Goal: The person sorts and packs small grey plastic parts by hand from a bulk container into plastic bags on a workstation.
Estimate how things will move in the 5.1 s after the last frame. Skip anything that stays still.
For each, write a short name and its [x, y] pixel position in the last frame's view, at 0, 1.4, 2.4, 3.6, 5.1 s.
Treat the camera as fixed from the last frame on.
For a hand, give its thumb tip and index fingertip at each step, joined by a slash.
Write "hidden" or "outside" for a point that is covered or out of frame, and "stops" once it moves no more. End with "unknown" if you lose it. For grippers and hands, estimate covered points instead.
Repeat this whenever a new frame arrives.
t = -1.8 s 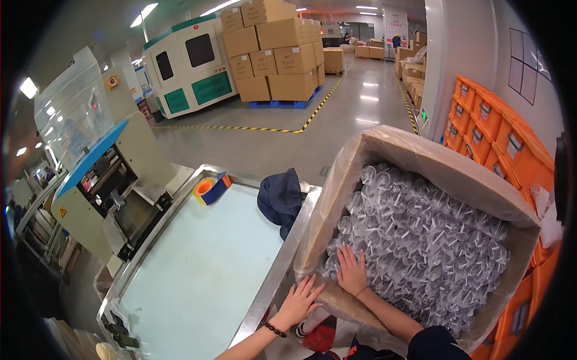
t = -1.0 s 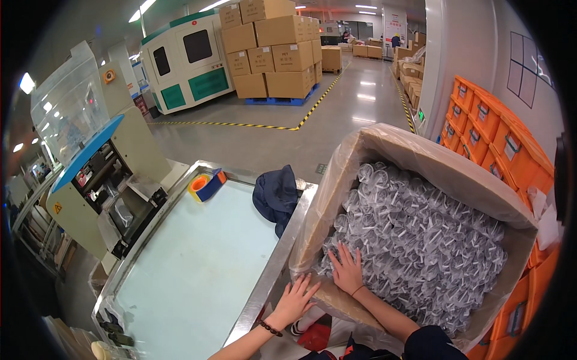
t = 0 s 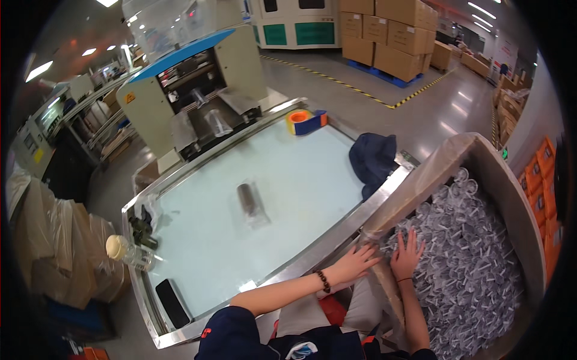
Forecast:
grey part in clear bag: [247, 200] [247, 200] [260, 176] [275, 235] [479, 200]
grey part in clear bag: [216, 122] [216, 122] [272, 167] [277, 222] [495, 202]
grey part in clear bag: hidden [210, 178] [210, 178] [244, 177] [269, 206]
left hand: [367, 273]/[381, 256] [361, 261]/[375, 253] [293, 174]/[281, 169] [251, 179]/[257, 161] [265, 219]/[261, 181]
right hand: [399, 251]/[401, 232] [400, 247]/[401, 227] [393, 251]/[395, 231] [268, 241]/[271, 226] [477, 198]/[489, 194]

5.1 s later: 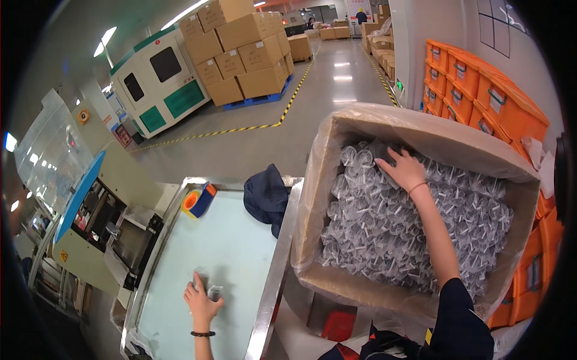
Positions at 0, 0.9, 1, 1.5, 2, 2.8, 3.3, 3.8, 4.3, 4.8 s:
grey part in clear bag: [209, 292] [352, 259] [351, 255] [427, 165] hidden hidden hidden hidden hidden hidden
grey part in clear bag: hidden hidden hidden [131, 248] [131, 248] [225, 284] [262, 273] [262, 260] [352, 274] [456, 180]
grey part in clear bag: hidden hidden hidden hidden [123, 241] [123, 241] [194, 278] [232, 264] [308, 268] [470, 168]
grey part in clear bag: hidden hidden hidden hidden hidden [154, 273] [154, 273] [154, 273] [154, 273] [166, 274]
left hand: [220, 299]/[194, 274] [352, 280]/[345, 253] [355, 280]/[347, 252] [351, 276]/[344, 251] [355, 279]/[356, 254] [241, 294]/[230, 281] [210, 283]/[197, 271] [266, 271]/[240, 249] [312, 280]/[331, 260] [169, 267]/[164, 269]
right hand: [383, 160]/[395, 145] [346, 279]/[352, 246] [349, 273]/[355, 242] [443, 182]/[446, 165] [410, 186]/[415, 167] [397, 237]/[393, 218] [398, 237]/[393, 219] [390, 241]/[390, 223] [345, 303]/[351, 259] [455, 197]/[467, 170]

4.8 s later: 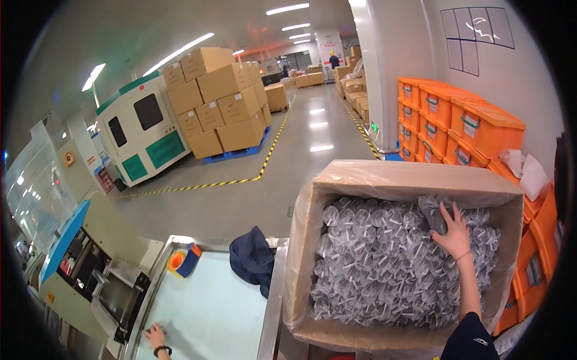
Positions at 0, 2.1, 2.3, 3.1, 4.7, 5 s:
grey part in clear bag: hidden [172, 352] [172, 352] [172, 352] [246, 347] [222, 345]
grey part in clear bag: hidden [108, 336] [108, 336] [154, 352] [205, 356] [199, 340]
grey part in clear bag: hidden hidden [94, 297] [94, 297] [152, 320] [152, 326]
left hand: [157, 324]/[152, 325] [322, 331]/[324, 324] [243, 321]/[233, 308] [195, 330]/[185, 324] [176, 322]/[169, 315] [172, 329]/[165, 324]

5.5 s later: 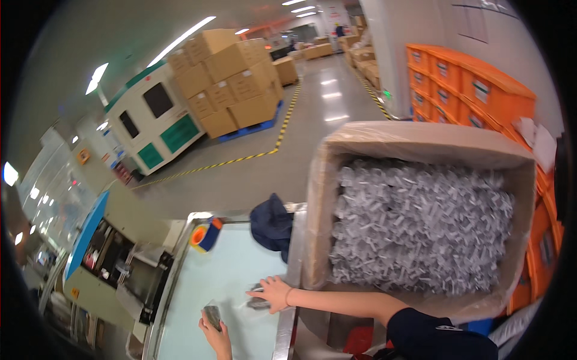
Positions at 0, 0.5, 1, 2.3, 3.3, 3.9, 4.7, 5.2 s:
grey part in clear bag: [260, 303] [442, 192] [479, 174] hidden hidden hidden hidden hidden
grey part in clear bag: [258, 291] [456, 178] [489, 174] hidden hidden hidden hidden hidden
grey part in clear bag: [212, 317] [320, 302] [376, 279] hidden hidden hidden hidden hidden
left hand: [227, 322]/[207, 313] [301, 321]/[299, 304] [353, 311]/[363, 293] [351, 305]/[353, 298] outside outside outside outside
right hand: [274, 312]/[247, 293] [442, 217]/[446, 185] [472, 164]/[475, 176] [496, 168]/[497, 174] [374, 277]/[365, 267] [377, 276]/[366, 268] [378, 274]/[368, 266] [382, 270]/[372, 263]

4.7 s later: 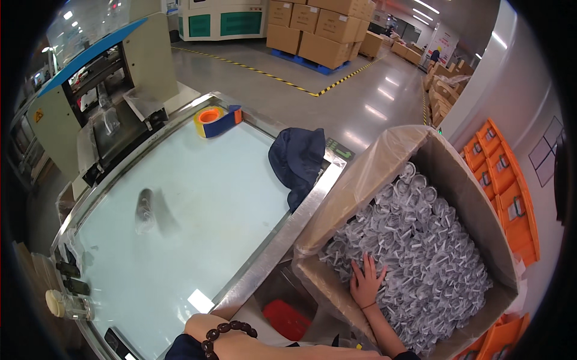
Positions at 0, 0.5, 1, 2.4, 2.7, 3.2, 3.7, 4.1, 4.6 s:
grey part in clear bag: [144, 205] [144, 205] [144, 205] [144, 205] [144, 205] [221, 271] [228, 237] [218, 237] [215, 216]
grey part in clear bag: [109, 117] [109, 117] [109, 117] [187, 255] [189, 263] [204, 264] [232, 221] [227, 221] [228, 199]
grey part in clear bag: hidden hidden [159, 157] [159, 157] [159, 157] [159, 157] [160, 146] [161, 165] [196, 208]
left hand: outside outside [277, 220]/[274, 188] [195, 256]/[198, 247] [195, 251]/[192, 229] [199, 259]/[195, 245] [170, 157]/[167, 143] [160, 174]/[155, 163] [191, 214]/[178, 190]
right hand: [356, 277]/[354, 263] [361, 276]/[357, 262] [364, 272]/[360, 259] [360, 275]/[358, 261] [316, 283]/[305, 271] [229, 278]/[204, 243] [225, 248]/[224, 212] [224, 249]/[214, 214] [226, 233]/[221, 190]

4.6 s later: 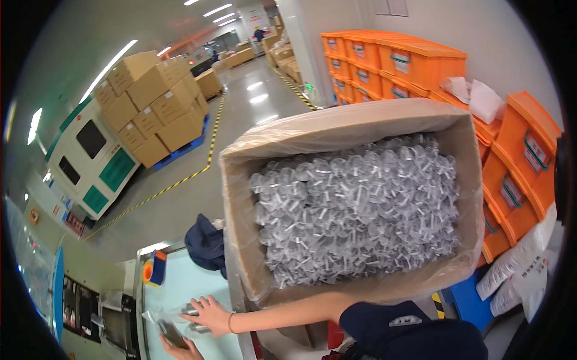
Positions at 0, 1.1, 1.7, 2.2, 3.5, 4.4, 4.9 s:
grey part in clear bag: [200, 326] [452, 144] [447, 146] hidden hidden hidden hidden
grey part in clear bag: [193, 311] [440, 138] [435, 140] [441, 138] [442, 143] hidden hidden
grey part in clear bag: [171, 333] [334, 291] [331, 291] [331, 291] [338, 289] hidden hidden
left hand: [183, 337]/[162, 331] [333, 313]/[338, 297] [333, 315]/[337, 296] [334, 316]/[338, 294] [338, 310]/[326, 287] [319, 300]/[316, 277] outside
right hand: [213, 330]/[180, 312] [437, 138]/[435, 126] [442, 150]/[439, 135] [460, 147]/[456, 132] [335, 309]/[328, 293] [436, 127]/[440, 115] unknown

